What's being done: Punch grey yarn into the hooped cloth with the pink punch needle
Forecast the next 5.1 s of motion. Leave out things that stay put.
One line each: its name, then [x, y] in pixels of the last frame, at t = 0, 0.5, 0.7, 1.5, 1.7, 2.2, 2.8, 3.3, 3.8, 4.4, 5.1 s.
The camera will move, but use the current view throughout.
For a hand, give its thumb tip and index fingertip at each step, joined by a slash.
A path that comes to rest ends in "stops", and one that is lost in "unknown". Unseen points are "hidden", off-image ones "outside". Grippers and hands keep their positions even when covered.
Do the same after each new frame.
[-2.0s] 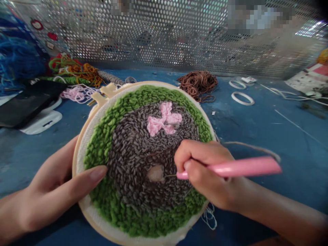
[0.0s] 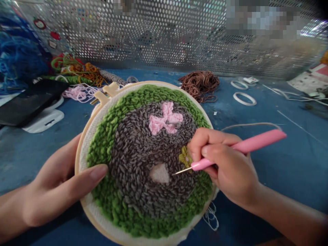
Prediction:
pink punch needle: [238, 149] [216, 193] [235, 147] [222, 156] [231, 142] [215, 138] [213, 134] [195, 154] [194, 155] [201, 142] [199, 174]
left hand: [105, 171]/[113, 125] [103, 172]/[111, 123] [102, 173]/[112, 125] [104, 169]/[113, 126] [105, 169]/[116, 127] [111, 162]/[121, 124] [112, 163]/[121, 123] [112, 165]/[122, 124] [112, 164]/[120, 126] [111, 165]/[119, 125] [111, 163]/[120, 124]
right hand: [194, 152]/[200, 168] [178, 168]/[175, 182] [193, 150]/[198, 166] [182, 155]/[183, 170] [196, 141]/[199, 156] [184, 140]/[186, 152] [183, 136]/[183, 147] [166, 150]/[167, 159] [159, 154]/[161, 162] [171, 142]/[173, 156] [160, 162]/[159, 175]

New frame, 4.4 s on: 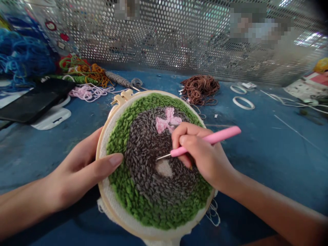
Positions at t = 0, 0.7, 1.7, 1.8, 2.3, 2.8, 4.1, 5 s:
pink punch needle: [206, 141] [204, 170] [216, 147] [216, 154] [219, 151] [219, 147] [219, 147] [223, 153]
left hand: [122, 161]/[129, 123] [122, 158]/[129, 123] [117, 166]/[127, 122] [115, 167]/[124, 121] [115, 168]/[126, 122] [118, 166]/[129, 124] [121, 163]/[129, 124] [125, 166]/[126, 127]
right hand: [177, 141]/[179, 153] [167, 159]/[166, 171] [185, 149]/[188, 162] [178, 156]/[180, 171] [184, 151]/[188, 165] [184, 152]/[185, 165] [188, 153]/[190, 167] [187, 159]/[190, 174]

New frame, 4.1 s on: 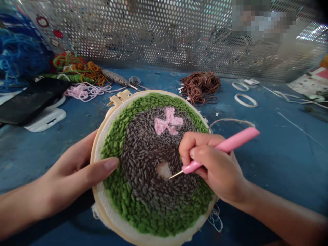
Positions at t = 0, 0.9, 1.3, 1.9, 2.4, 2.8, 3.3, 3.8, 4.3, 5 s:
pink punch needle: [220, 150] [224, 157] [224, 190] [229, 173] [233, 144] [221, 150] [210, 168] [222, 147] [226, 138] [218, 135]
left hand: [115, 167]/[124, 125] [119, 171]/[122, 128] [111, 168]/[121, 124] [113, 171]/[123, 126] [113, 170]/[124, 127] [113, 171]/[123, 126] [117, 173]/[124, 128] [114, 171]/[123, 128] [116, 176]/[125, 128] [115, 163]/[126, 127]
right hand: [187, 156]/[189, 172] [185, 162]/[189, 179] [182, 170]/[187, 188] [183, 165]/[189, 183] [196, 148]/[199, 163] [186, 153]/[188, 169] [178, 159]/[179, 175] [186, 147]/[187, 161] [195, 140]/[198, 152] [190, 138]/[191, 150]

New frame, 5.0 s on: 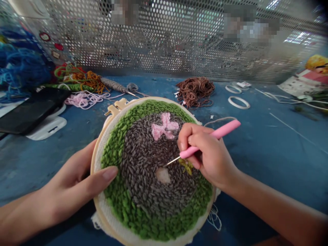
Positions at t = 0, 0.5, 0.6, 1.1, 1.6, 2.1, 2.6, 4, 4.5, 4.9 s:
pink punch needle: [210, 138] [208, 141] [210, 139] [203, 151] [201, 174] [207, 151] [212, 151] [200, 171] [203, 176] [218, 160]
left hand: [116, 168]/[126, 133] [115, 175]/[126, 134] [115, 173]/[126, 135] [116, 169]/[127, 134] [117, 173]/[127, 135] [117, 170]/[128, 136] [117, 167]/[128, 136] [119, 172]/[126, 134] [115, 177]/[125, 134] [114, 178]/[125, 135]
right hand: [186, 141]/[187, 153] [179, 146]/[181, 158] [184, 143]/[185, 154] [173, 153]/[174, 165] [165, 167]/[163, 178] [178, 154]/[179, 166] [183, 153]/[185, 167] [172, 170]/[176, 184] [172, 172]/[177, 187] [182, 164]/[185, 181]

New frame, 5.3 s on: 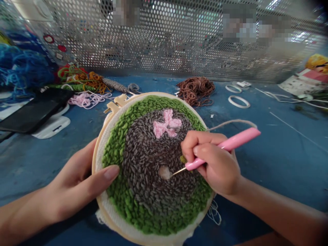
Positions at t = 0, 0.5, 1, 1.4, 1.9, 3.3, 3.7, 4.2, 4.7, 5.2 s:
pink punch needle: [222, 148] [221, 144] [214, 145] [210, 160] [214, 137] [200, 145] [195, 161] [200, 153] [208, 144] [193, 188]
left hand: [116, 172]/[126, 133] [118, 167]/[128, 133] [117, 165]/[127, 133] [118, 169]/[128, 135] [119, 164]/[129, 134] [123, 162]/[133, 136] [122, 166]/[133, 136] [121, 167]/[131, 133] [120, 168]/[129, 133] [122, 164]/[131, 132]
right hand: [190, 152]/[194, 167] [189, 148]/[193, 162] [184, 150]/[187, 164] [178, 155]/[182, 170] [187, 140]/[190, 153] [173, 148]/[174, 159] [167, 160]/[167, 170] [171, 157]/[171, 168] [182, 148]/[183, 158] [163, 173]/[160, 183]

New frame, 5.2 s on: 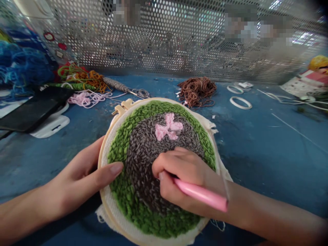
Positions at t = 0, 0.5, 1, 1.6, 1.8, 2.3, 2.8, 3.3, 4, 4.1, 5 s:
embroidery hoop with stitched cloth: [159, 169] [158, 171] [157, 171] [157, 170] [156, 170] [156, 169] [155, 169] stops
pink punch needle: [195, 191] [205, 166] [211, 153] [212, 152] [204, 182] [225, 152] [220, 162] [225, 157] [224, 153] [222, 153] [228, 168]
left hand: [122, 165]/[131, 132] [122, 164]/[134, 136] [122, 163]/[133, 133] [119, 163]/[130, 133] [117, 170]/[127, 132] [118, 173]/[126, 135] [121, 175]/[127, 133] [112, 179]/[119, 132] [117, 176]/[125, 135] [117, 177]/[125, 135] [116, 186]/[121, 133]
right hand: [164, 175]/[161, 185] [172, 165]/[173, 179] [182, 158]/[185, 172] [183, 157]/[188, 171] [174, 172]/[175, 187] [190, 154]/[194, 168] [184, 163]/[189, 180] [187, 161]/[190, 176] [189, 157]/[193, 172] [189, 158]/[193, 173] [185, 164]/[186, 180]

